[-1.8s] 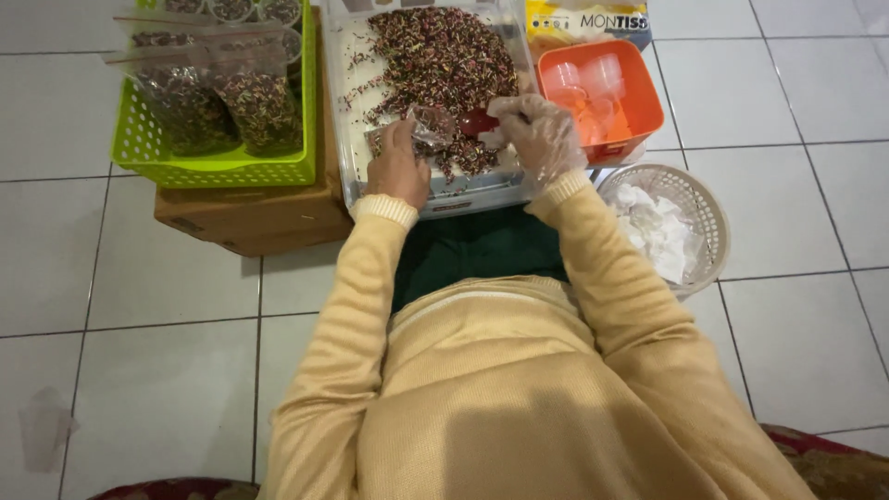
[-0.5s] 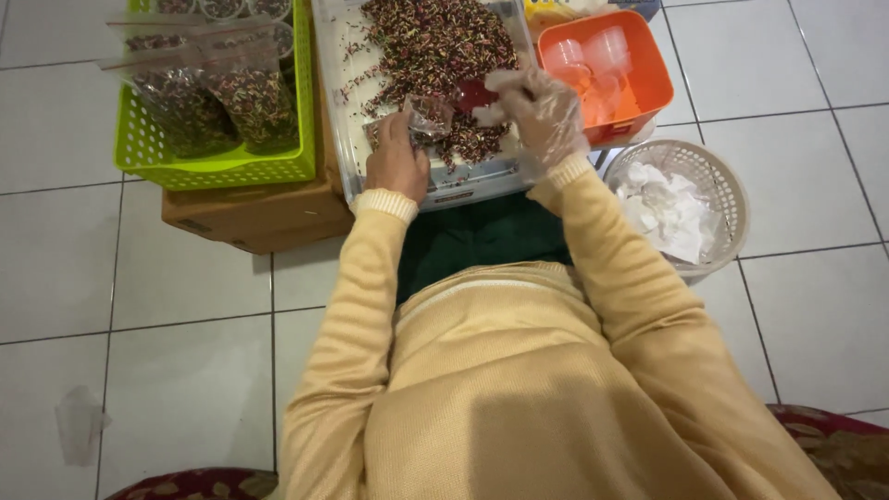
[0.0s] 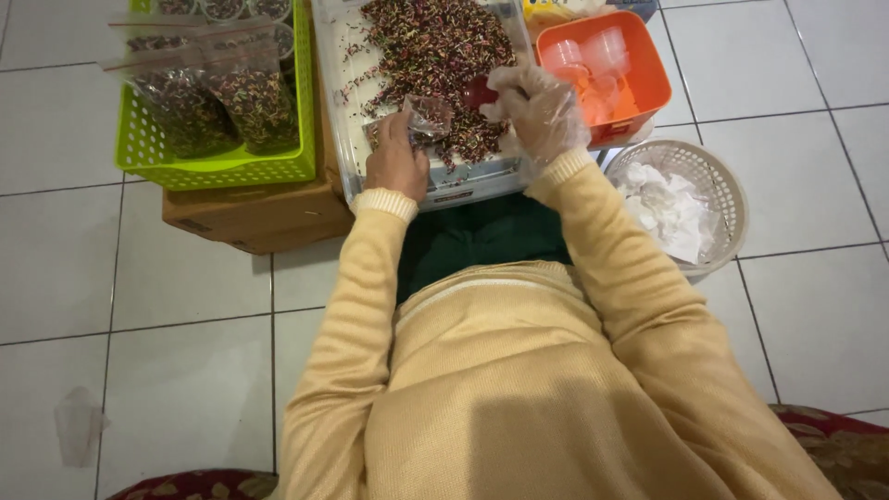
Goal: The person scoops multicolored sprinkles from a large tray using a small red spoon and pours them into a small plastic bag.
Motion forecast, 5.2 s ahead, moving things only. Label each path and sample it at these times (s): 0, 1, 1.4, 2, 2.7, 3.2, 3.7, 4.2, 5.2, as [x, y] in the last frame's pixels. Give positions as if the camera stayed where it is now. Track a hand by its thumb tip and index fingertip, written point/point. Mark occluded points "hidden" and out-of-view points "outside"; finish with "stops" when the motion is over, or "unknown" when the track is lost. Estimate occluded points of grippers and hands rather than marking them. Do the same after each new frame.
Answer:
small red spoon: [483, 92] [475, 86] [467, 87] [472, 85] [451, 85] [463, 102] [451, 85] [462, 106] [463, 108]
right hand: [505, 82]/[495, 82] [504, 81]/[492, 87] [495, 76]/[515, 23] [505, 78]/[492, 78] [496, 79]/[483, 90] [486, 84]/[482, 93] [490, 78]/[478, 86] [484, 92]/[478, 101] [492, 90]/[481, 95]

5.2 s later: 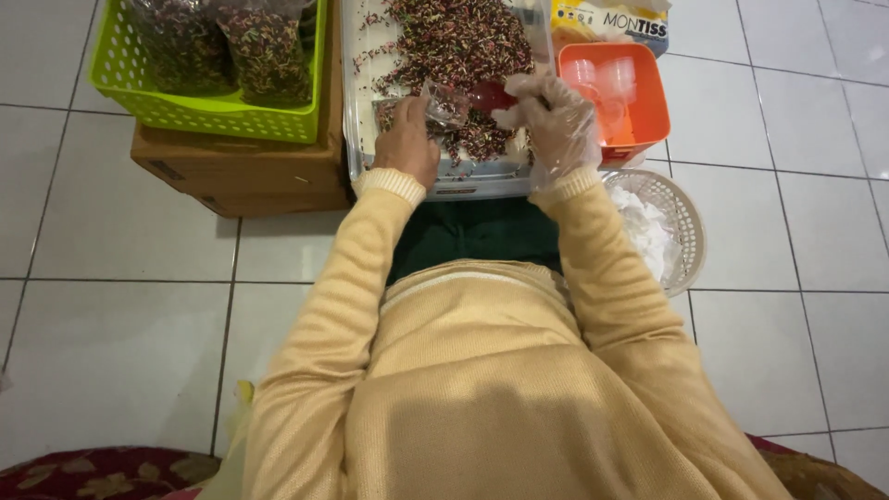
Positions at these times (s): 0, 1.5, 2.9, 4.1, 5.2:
small red spoon: [492, 97] [500, 86] [504, 76] [506, 67] [513, 70]
right hand: [524, 84]/[513, 87] [525, 76]/[513, 78] [541, 79]/[530, 78] [544, 75]/[532, 79] [549, 74]/[534, 74]

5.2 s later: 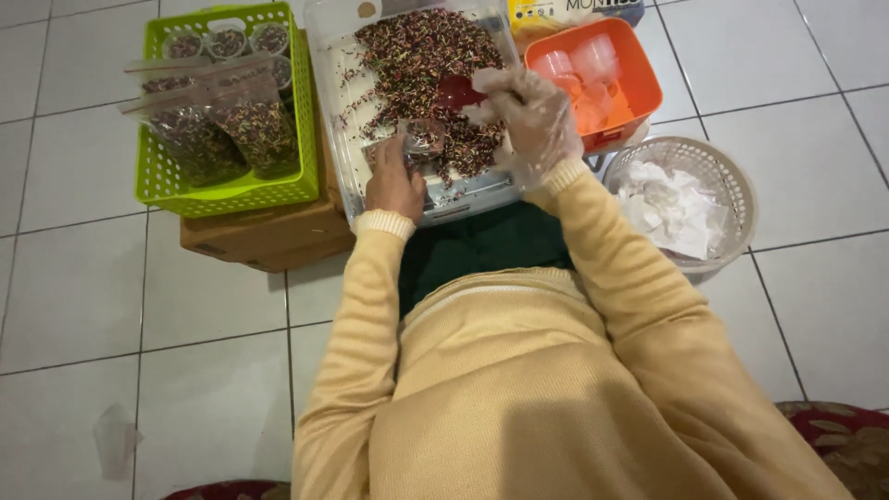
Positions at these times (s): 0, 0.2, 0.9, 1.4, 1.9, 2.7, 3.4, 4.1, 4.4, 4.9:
small red spoon: [461, 93] [444, 96] [468, 167] [464, 97] [460, 79] [423, 74] [446, 72] [443, 91] [439, 76] [430, 73]
right hand: [497, 87]/[482, 91] [479, 93]/[477, 108] [477, 131]/[476, 142] [469, 73]/[473, 75] [476, 79]/[470, 70] [457, 86]/[458, 87] [475, 73]/[466, 63] [468, 89]/[459, 79] [470, 81]/[456, 71] [465, 70]/[459, 72]

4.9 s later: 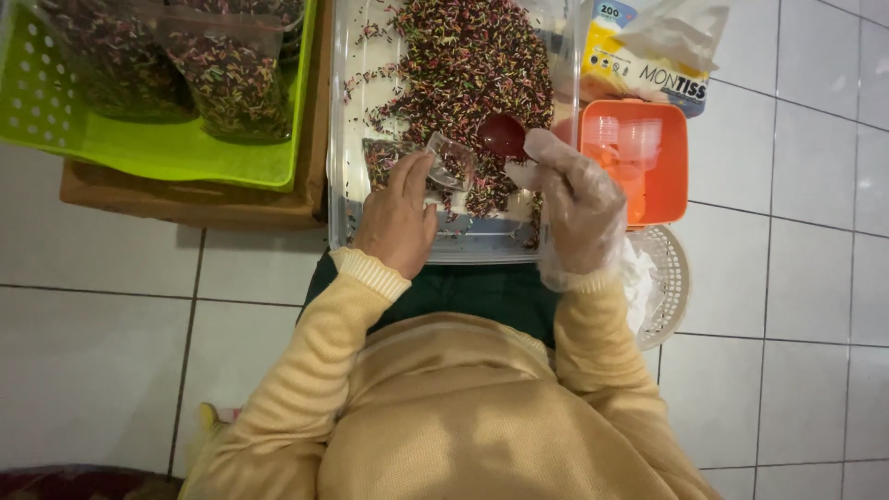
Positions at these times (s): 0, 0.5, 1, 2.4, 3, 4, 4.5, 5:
small red spoon: [506, 137] [510, 140] [510, 138] [527, 178] [523, 179] [517, 174] [510, 162] [510, 179]
right hand: [551, 158]/[541, 155] [551, 160]/[544, 139] [554, 159]/[545, 152] [560, 176]/[546, 177] [563, 193]/[553, 180] [559, 186]/[543, 191] [552, 178]/[540, 163] [542, 197]/[537, 193]

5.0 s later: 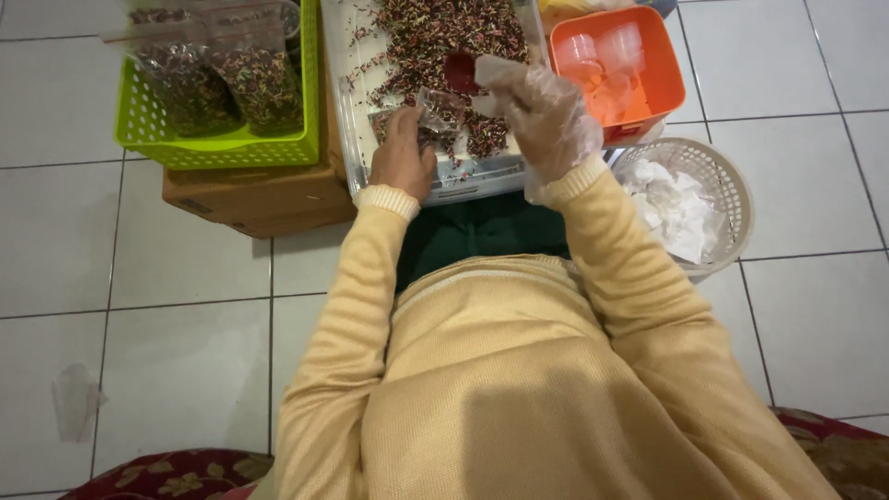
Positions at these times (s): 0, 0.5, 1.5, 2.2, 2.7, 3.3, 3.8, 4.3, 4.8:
small red spoon: [465, 75] [482, 90] [479, 93] [470, 71] [479, 89] [452, 81] [471, 94] [451, 87] [470, 98]
right hand: [495, 80]/[494, 83] [518, 75]/[519, 65] [503, 92]/[498, 82] [515, 73]/[497, 75] [512, 72]/[497, 77] [499, 86]/[488, 92] [504, 78]/[486, 82] [503, 83]/[488, 91] [507, 76]/[501, 95]

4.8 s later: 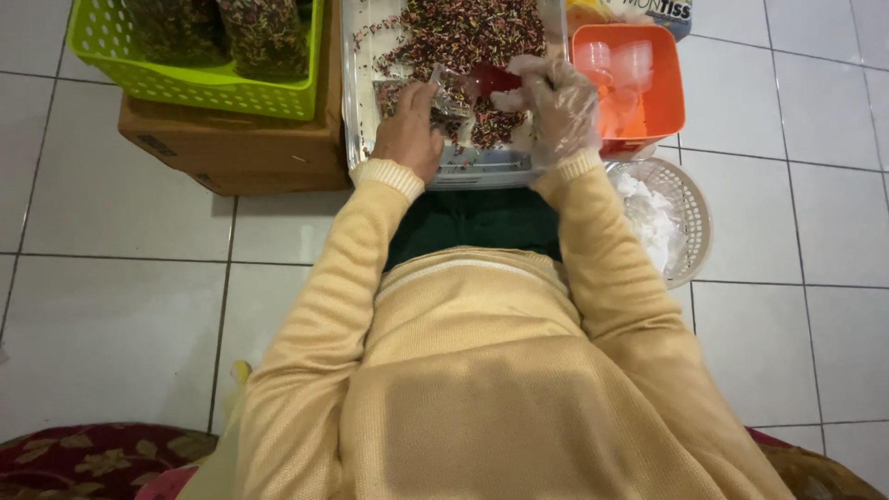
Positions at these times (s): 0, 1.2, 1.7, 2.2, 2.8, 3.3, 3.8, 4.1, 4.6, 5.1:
small red spoon: [493, 79] [492, 78] [483, 63] [498, 88] [489, 64] [502, 90] [503, 63] [512, 66] [516, 89] [543, 87]
small clear plastic bag: [433, 94] [434, 93] [434, 95] [435, 94] [432, 96] [432, 94] [435, 95] [436, 93] [442, 77] [423, 65]
left hand: [435, 136]/[433, 86] [436, 135]/[433, 86] [436, 133]/[433, 86] [437, 134]/[434, 88] [437, 130]/[434, 87] [438, 132]/[432, 85] [435, 133]/[434, 86] [434, 130]/[444, 89] [438, 110]/[452, 77] [413, 49]/[419, 45]
right hand: [537, 63]/[526, 82] [529, 69]/[519, 73] [537, 68]/[524, 70] [536, 67]/[523, 83] [538, 62]/[525, 67] [542, 66]/[523, 77] [548, 61]/[534, 66] [549, 66]/[530, 64] [530, 113]/[527, 97] [542, 100]/[549, 94]

